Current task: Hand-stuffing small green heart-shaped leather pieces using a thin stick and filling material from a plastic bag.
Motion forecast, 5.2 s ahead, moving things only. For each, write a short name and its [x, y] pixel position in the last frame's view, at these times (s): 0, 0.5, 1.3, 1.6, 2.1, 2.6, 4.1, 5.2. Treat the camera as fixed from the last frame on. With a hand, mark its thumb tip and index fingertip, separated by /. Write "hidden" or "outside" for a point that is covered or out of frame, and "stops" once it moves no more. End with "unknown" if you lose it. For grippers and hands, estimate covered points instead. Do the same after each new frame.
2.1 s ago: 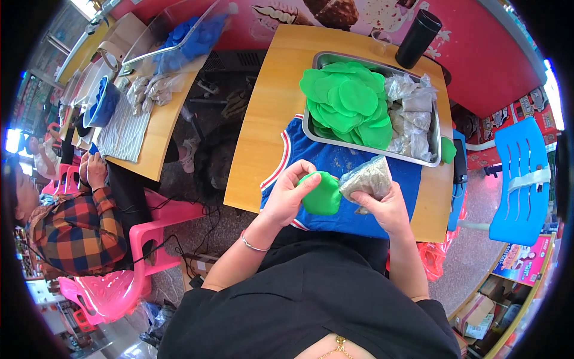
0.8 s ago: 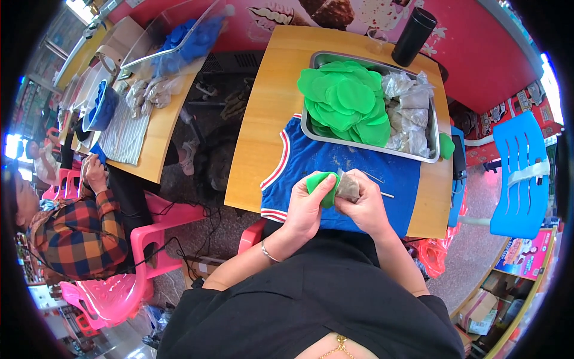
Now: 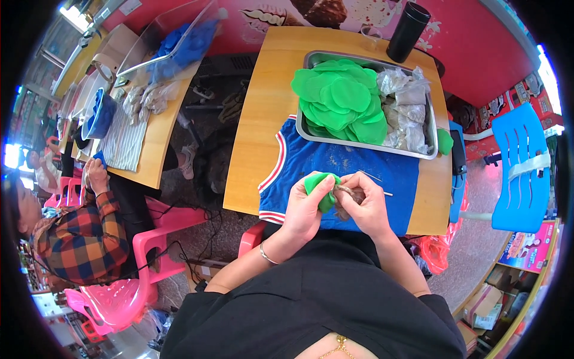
green leather pouch: [321, 189] [321, 186] [321, 182] [324, 184] [326, 182] [325, 181] [329, 176] [322, 179]
small plastic bag of filling: [348, 197] [347, 202] [341, 198] [354, 189] [348, 191] [347, 198] [352, 190] [342, 182]
left hand: [332, 176]/[333, 178] [328, 172]/[329, 173] [321, 172]/[333, 170] [337, 184]/[341, 174] [333, 175]/[334, 176] [333, 170]/[333, 171] [332, 194]/[334, 190] [328, 179]/[331, 171]
right hand: [339, 193]/[341, 191] [343, 192]/[340, 190] [339, 201]/[334, 185] [348, 185]/[354, 176] [344, 189]/[342, 182] [343, 189]/[341, 188] [349, 185]/[341, 174] [352, 181]/[353, 167]

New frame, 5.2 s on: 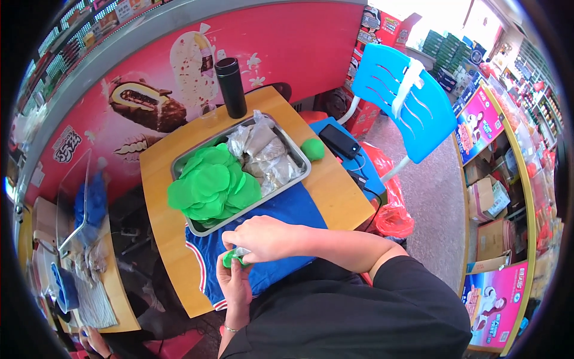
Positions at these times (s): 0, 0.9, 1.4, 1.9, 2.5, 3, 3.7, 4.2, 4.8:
green leather pouch: [232, 259] [247, 259] [241, 263] [240, 256] [244, 251] [238, 256] [242, 258] [239, 262] [237, 260]
small plastic bag of filling: [242, 254] [245, 243] [257, 249] [259, 239] [248, 234] [243, 238] [250, 245] [257, 256] [257, 250]
left hand: [236, 257]/[236, 249] [228, 252]/[236, 244] [238, 253]/[243, 249] [247, 248]/[246, 240] [256, 248]/[253, 239] [253, 251]/[247, 238] [242, 249]/[239, 246] [234, 249]/[240, 251] [229, 251]/[239, 245]
right hand: [249, 249]/[242, 238] [241, 245]/[234, 231] [255, 256]/[250, 249] [250, 241]/[254, 237] [245, 238]/[234, 218] [246, 244]/[233, 226] [251, 247]/[249, 243] [254, 257]/[257, 252] [250, 251]/[248, 248]

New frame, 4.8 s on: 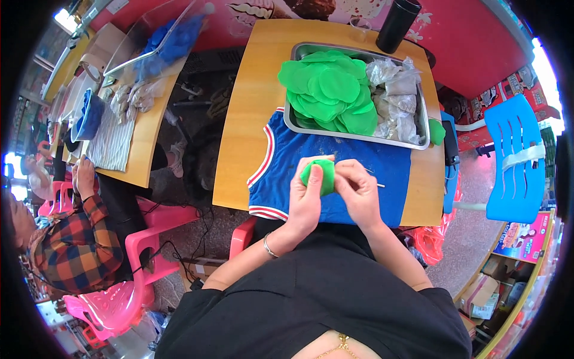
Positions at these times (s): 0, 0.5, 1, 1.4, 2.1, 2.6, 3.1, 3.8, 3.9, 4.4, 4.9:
green leather pouch: [319, 176] [329, 178] [314, 177] [309, 181] [317, 175] [319, 197] [326, 193] [329, 187] [329, 181] [323, 182] [325, 184]
small plastic bag of filling: [343, 179] [348, 174] [339, 177] [328, 177] [340, 179] [334, 193] [332, 189] hidden hidden hidden hidden
left hand: [319, 162]/[332, 162] [336, 179]/[338, 165] [310, 161]/[317, 166] [310, 167]/[319, 165] [326, 174]/[328, 164] [323, 180]/[332, 188] [319, 192]/[319, 189] [330, 178]/[325, 159] [322, 176]/[329, 164] [319, 175]/[328, 168] [325, 174]/[334, 168]
right hand: [337, 175]/[337, 171] [340, 167]/[353, 160] [334, 175]/[337, 169] [329, 187]/[326, 178] [330, 172]/[340, 167] [337, 196]/[336, 189] [340, 193]/[341, 187] [344, 186]/[345, 179] [345, 180]/[347, 174] [342, 183]/[347, 174] [344, 188]/[348, 183]

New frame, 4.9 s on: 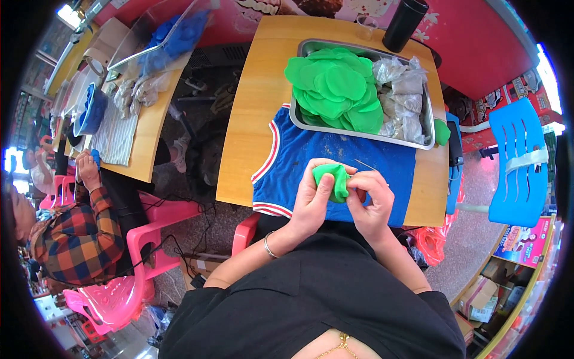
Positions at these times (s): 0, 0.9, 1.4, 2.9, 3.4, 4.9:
green leather pouch: [331, 181] [331, 181] [327, 181] [309, 186] [327, 181] [338, 169]
left hand: [331, 172]/[340, 166] [336, 179]/[330, 173] [333, 173]/[331, 172] [298, 162]/[311, 170] [313, 167]/[323, 166] [332, 174]/[334, 160]
right hand: [349, 186]/[354, 181] [332, 203]/[344, 178] [326, 200]/[334, 180] [361, 172]/[363, 171] [327, 169]/[337, 171] [340, 176]/[350, 163]

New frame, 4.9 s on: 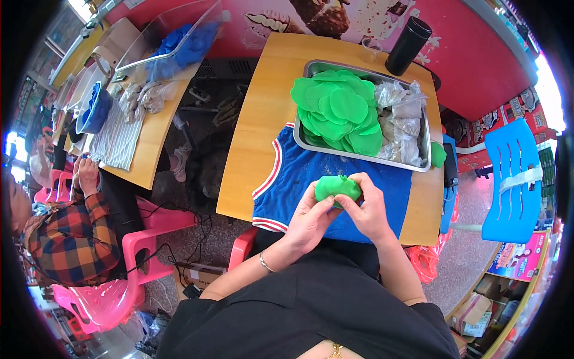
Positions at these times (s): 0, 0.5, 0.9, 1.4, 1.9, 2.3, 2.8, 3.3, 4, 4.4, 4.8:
green leather pouch: [337, 189] [342, 187] [329, 187] [322, 190] [320, 192] [319, 190] [329, 193] [343, 202] [442, 276] [381, 284] hidden
left hand: [331, 194]/[333, 180] [334, 193]/[341, 174] [328, 187]/[328, 169] [319, 176]/[323, 174] [314, 177]/[322, 174] [313, 178]/[322, 173] [327, 182]/[329, 177] [319, 174]/[354, 179] [375, 250]/[382, 242] [368, 241]/[371, 237] [366, 248]/[370, 242]
right hand: [339, 196]/[349, 184] [343, 190]/[351, 181] [349, 193]/[353, 177] [330, 211]/[340, 204] [328, 214]/[332, 196] [326, 210]/[331, 199] [337, 189]/[352, 192] [352, 191]/[356, 189] [447, 274]/[443, 277] [388, 282]/[385, 286] [384, 280]/[379, 283]

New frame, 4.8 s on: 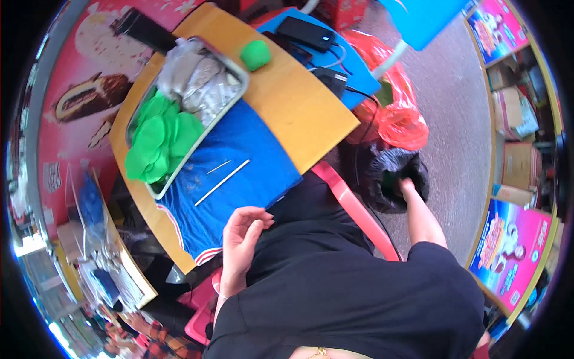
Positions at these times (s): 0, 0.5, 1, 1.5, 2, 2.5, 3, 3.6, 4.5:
green leather pouch: hidden hidden hidden [157, 126] [163, 165] [179, 210] [179, 213] [170, 223] [181, 228]
left hand: [259, 222]/[260, 212] [240, 225]/[241, 215] [192, 239]/[193, 229] [167, 248]/[166, 239] [170, 218]/[154, 202] [179, 219]/[182, 215] [181, 222]/[184, 220] [173, 227]/[175, 229] [177, 229]/[178, 224]
right hand: [393, 171]/[393, 176] [413, 115]/[416, 125] [152, 151]/[134, 137] [165, 141]/[152, 127] [157, 153]/[159, 147] [177, 204]/[174, 189] [176, 210]/[168, 188] [189, 245]/[164, 216] [187, 221]/[180, 212]

